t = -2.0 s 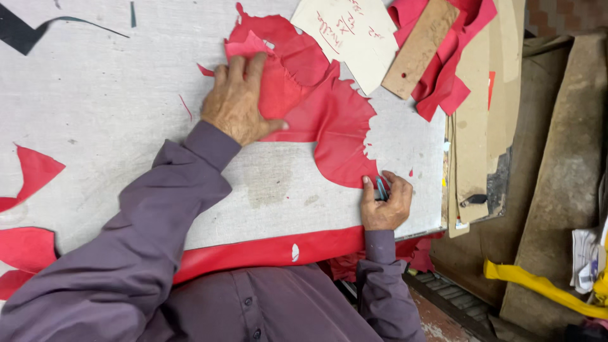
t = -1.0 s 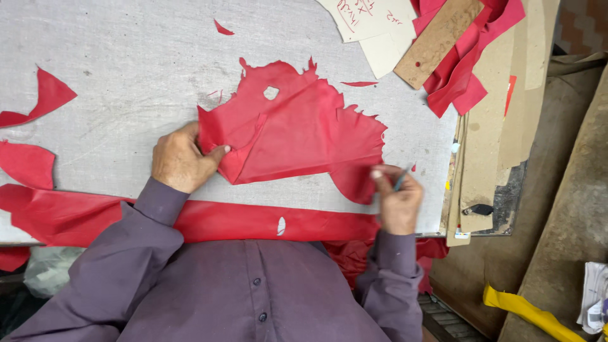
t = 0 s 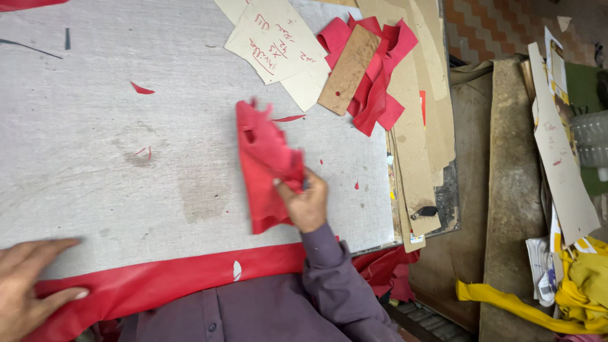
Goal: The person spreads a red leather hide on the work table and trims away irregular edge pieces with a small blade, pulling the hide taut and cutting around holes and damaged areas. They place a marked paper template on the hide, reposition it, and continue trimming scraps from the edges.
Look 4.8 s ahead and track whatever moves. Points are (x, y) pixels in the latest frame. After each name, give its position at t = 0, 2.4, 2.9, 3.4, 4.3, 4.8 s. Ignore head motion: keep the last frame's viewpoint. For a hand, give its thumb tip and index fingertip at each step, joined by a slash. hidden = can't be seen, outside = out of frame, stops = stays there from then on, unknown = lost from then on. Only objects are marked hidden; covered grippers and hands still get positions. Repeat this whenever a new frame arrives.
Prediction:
small red leather offcut: (269, 171) (347, 164) stops
large red leather hide: (190, 277) (196, 195) (202, 259) (139, 189) (147, 201) (270, 59)
small blue cutting blade: (305, 182) (269, 165) stops
left hand: (95, 278)/(86, 228) (124, 320)/(130, 299) outside outside outside outside

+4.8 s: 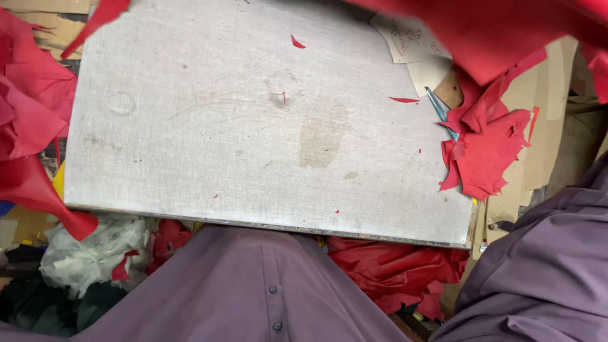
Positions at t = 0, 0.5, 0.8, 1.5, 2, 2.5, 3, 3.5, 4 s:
large red leather hide: (475, 28) (280, 96) (281, 106) (280, 95) (264, 180) (261, 158) (273, 160) (273, 152) (276, 157)
left hand: (87, 24)/(85, 14) (107, 62)/(96, 52) (114, 106)/(109, 107) (58, 113)/(56, 119) (69, 240)/(63, 234) (126, 74)/(98, 56) (108, 106)/(94, 108) (66, 88)/(46, 79) (243, 167)/(223, 119)
right hand: (584, 82)/(587, 64) (450, 167)/(457, 151) (434, 194)/(460, 182) (438, 207)/(456, 197) (415, 272)/(411, 263) (435, 147)/(447, 157) (399, 174)/(431, 154) (156, 175)/(176, 113) (359, 98)/(397, 49)

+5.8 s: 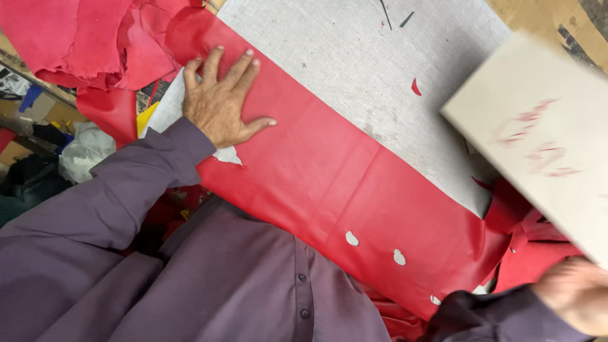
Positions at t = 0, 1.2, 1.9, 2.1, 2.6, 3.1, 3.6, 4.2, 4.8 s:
large red leather hide: (328, 181) (328, 181) (312, 223) (320, 227) (326, 230) stops
long paper template: (541, 143) (353, 176) (333, 170) (330, 170) (350, 181) (353, 179) (355, 178) (373, 183) (372, 182)
left hand: (273, 123)/(257, 68) (248, 151)/(253, 125) (253, 150)/(287, 97) (248, 147)/(279, 99) (259, 155)/(287, 105) (266, 152)/(297, 103) (275, 158)/(305, 105) (318, 185)/(323, 155) (317, 186)/(321, 155)
right hand: (603, 277)/outside (439, 268)/(468, 268) (500, 240)/(512, 245) (506, 241)/(515, 248) (431, 267)/(468, 258) (432, 264)/(469, 257) (495, 276)/(511, 272) (504, 246)/(541, 243) (513, 240)/(542, 232)

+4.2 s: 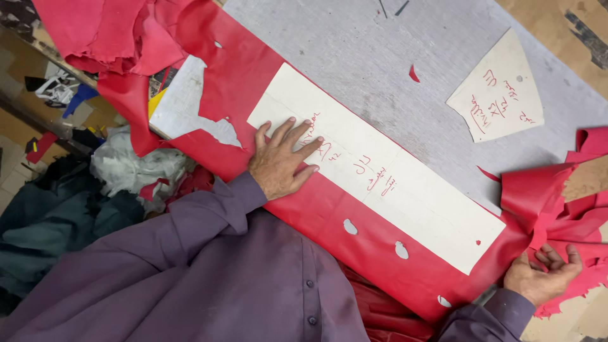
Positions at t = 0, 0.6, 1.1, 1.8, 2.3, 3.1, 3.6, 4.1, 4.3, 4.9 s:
large red leather hide: (323, 211) (323, 211) (323, 211) (323, 211) (318, 207) (305, 243) (307, 248) (309, 244) (310, 237) (311, 206)
small blue cutting blade: hidden hidden hidden (531, 273) outside outside outside outside outside outside
long paper template: (371, 169) (370, 169) (359, 165) (367, 182) stops
left hand: (314, 170)/(320, 140) (314, 171)/(318, 140) (312, 175)/(315, 146) (287, 191)/(291, 172) (245, 204)/(244, 166) (201, 235)/(180, 217) (197, 230)/(179, 210) (199, 231)/(187, 210) (202, 226)/(196, 217) (218, 224)/(216, 217)
right hand: (523, 250)/(566, 246) (533, 242)/(566, 233) (518, 259)/(530, 262) (539, 286)/(533, 295) (417, 325)/(427, 325) outside outside outside outside outside/(402, 335)

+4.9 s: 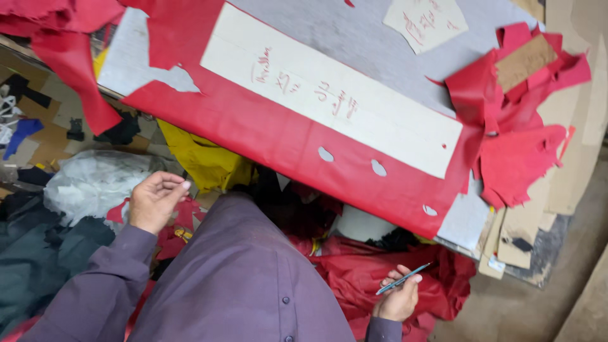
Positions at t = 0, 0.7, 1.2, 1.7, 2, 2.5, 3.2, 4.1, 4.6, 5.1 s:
small blue cutting blade: (403, 279) (347, 106) (225, 20) (215, 19) (214, 17) (215, 15) (269, 40) (276, 106) (400, 166) (481, 188)
long paper template: (323, 95) (336, 108) (348, 117) (356, 119) (355, 119) (354, 121) (340, 107) (321, 132) (302, 123) (280, 113)
left hand: (191, 178)/(188, 174) (254, 84)/(250, 60) (263, 82)/(249, 61) (269, 86)/(250, 62) (269, 85)/(250, 61) (267, 84)/(248, 61) (235, 73)/(243, 71) (213, 68)/(284, 61) unknown
right hand: (420, 273)/(402, 264) (348, 97)/(354, 73) (239, 27)/(211, 25) (217, 45)/(199, 40) (216, 42)/(199, 39) (212, 42)/(198, 37) (269, 45)/(255, 26) (266, 115)/(257, 87) (389, 173)/(382, 152) (478, 194)/(478, 181)

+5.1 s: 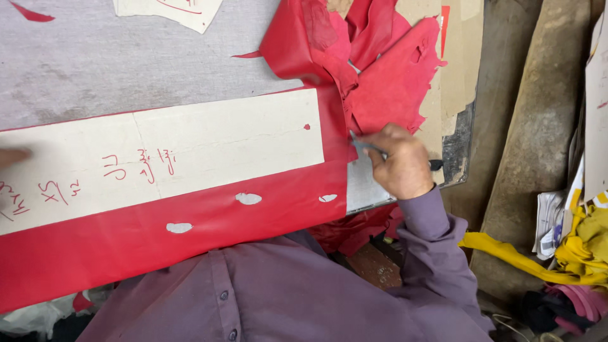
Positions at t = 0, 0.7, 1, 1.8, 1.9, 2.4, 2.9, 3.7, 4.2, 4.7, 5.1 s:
small red leather offcut: (397, 81) (392, 81) (413, 75) (403, 88) stops
small blue cutting blade: (369, 146) (427, 56) (375, 62) (365, 88) (338, 97) (323, 109) (330, 182) (342, 134) (424, 143) (495, 151) (295, 141)
long paper template: (119, 166) (116, 164) (115, 164) (115, 165) (115, 166) (116, 163) (117, 166) (136, 165) hidden hidden hidden
long red leather panel: hidden hidden hidden hidden hidden hidden hidden hidden (121, 148) (128, 150) (85, 150)
left hand: (61, 182)/(64, 136) (279, 169)/(297, 111) (282, 166)/(296, 120) (296, 162)/(306, 115) (301, 162)/(309, 108) (302, 162)/(309, 101) (294, 162)/(296, 106) (36, 206)/(49, 199) outside outside outside
right hand: (369, 154)/(362, 141) (395, 56)/(414, 42) (360, 76)/(367, 45) (350, 87)/(343, 81) (343, 108)/(339, 94) (322, 113)/(322, 97) (326, 182)/(328, 167) (321, 134)/(324, 121) (544, 162)/(550, 162) (488, 135)/(495, 135) (283, 132)/(289, 114)

